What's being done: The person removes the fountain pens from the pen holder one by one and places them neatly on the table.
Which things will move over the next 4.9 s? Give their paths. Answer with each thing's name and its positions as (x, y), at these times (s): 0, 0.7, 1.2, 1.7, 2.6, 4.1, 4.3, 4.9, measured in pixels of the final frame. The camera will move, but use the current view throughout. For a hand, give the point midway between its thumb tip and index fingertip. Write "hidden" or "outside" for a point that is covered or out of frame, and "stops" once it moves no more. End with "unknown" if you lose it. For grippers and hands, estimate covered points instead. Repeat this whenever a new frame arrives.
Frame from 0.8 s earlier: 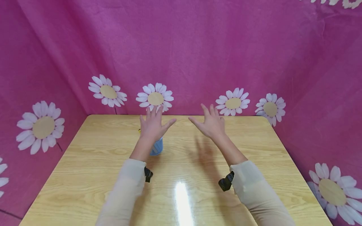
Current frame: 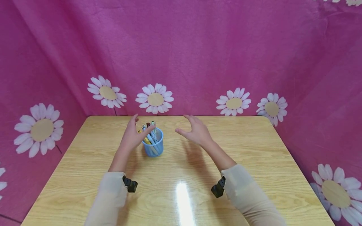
blue pen holder: (153, 144) (153, 143) (153, 143) (157, 142) (175, 141) (185, 141) stops
pale green fountain pen: (155, 132) (155, 132) (154, 131) (159, 131) (177, 130) (187, 131) stops
left hand: (149, 119) (149, 135) (152, 137) (157, 137) (175, 135) (184, 134) stops
right hand: (183, 122) (167, 135) (162, 137) (165, 137) (182, 137) (199, 132) (198, 130) (191, 126)

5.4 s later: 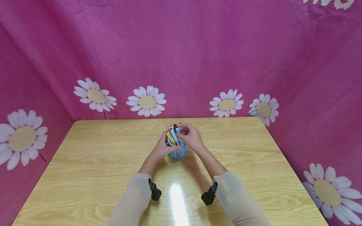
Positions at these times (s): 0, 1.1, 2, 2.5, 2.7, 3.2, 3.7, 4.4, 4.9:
light blue fountain pen: (179, 136) (181, 136) (184, 128) (187, 124) (189, 123) (194, 124) (198, 129) (201, 138) (200, 146)
right hand: (180, 130) (181, 129) (187, 117) (191, 112) (193, 110) (199, 111) (201, 115) (203, 124) (201, 130)

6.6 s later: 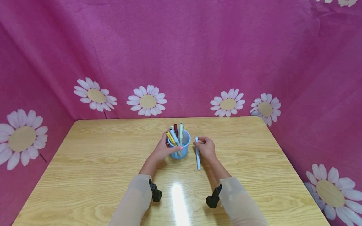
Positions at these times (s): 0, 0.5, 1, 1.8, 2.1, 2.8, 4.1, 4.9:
right hand: (197, 140) (196, 142) (196, 142) (197, 142) (198, 140) (197, 130) (187, 125) (183, 128)

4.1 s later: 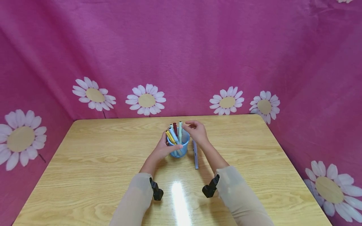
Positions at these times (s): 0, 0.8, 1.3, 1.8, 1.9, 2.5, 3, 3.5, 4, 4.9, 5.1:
pale green fountain pen: (180, 134) (180, 133) (180, 134) (181, 134) (181, 134) (182, 134) (183, 132) (185, 126) (187, 121) (196, 123) (198, 125)
right hand: (186, 124) (183, 126) (182, 127) (182, 128) (182, 128) (184, 127) (186, 124) (188, 117) (192, 112) (199, 112) (201, 114)

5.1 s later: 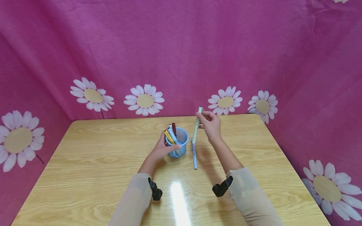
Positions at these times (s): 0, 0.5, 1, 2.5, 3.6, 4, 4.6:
pale green fountain pen: (197, 125) (204, 131) (208, 139) (203, 151) (200, 152) stops
right hand: (199, 113) (205, 118) (208, 126) (202, 138) (199, 139) stops

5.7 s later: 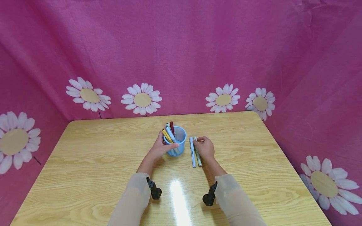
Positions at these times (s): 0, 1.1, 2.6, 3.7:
right hand: (197, 139) (197, 139) (193, 126) (175, 129)

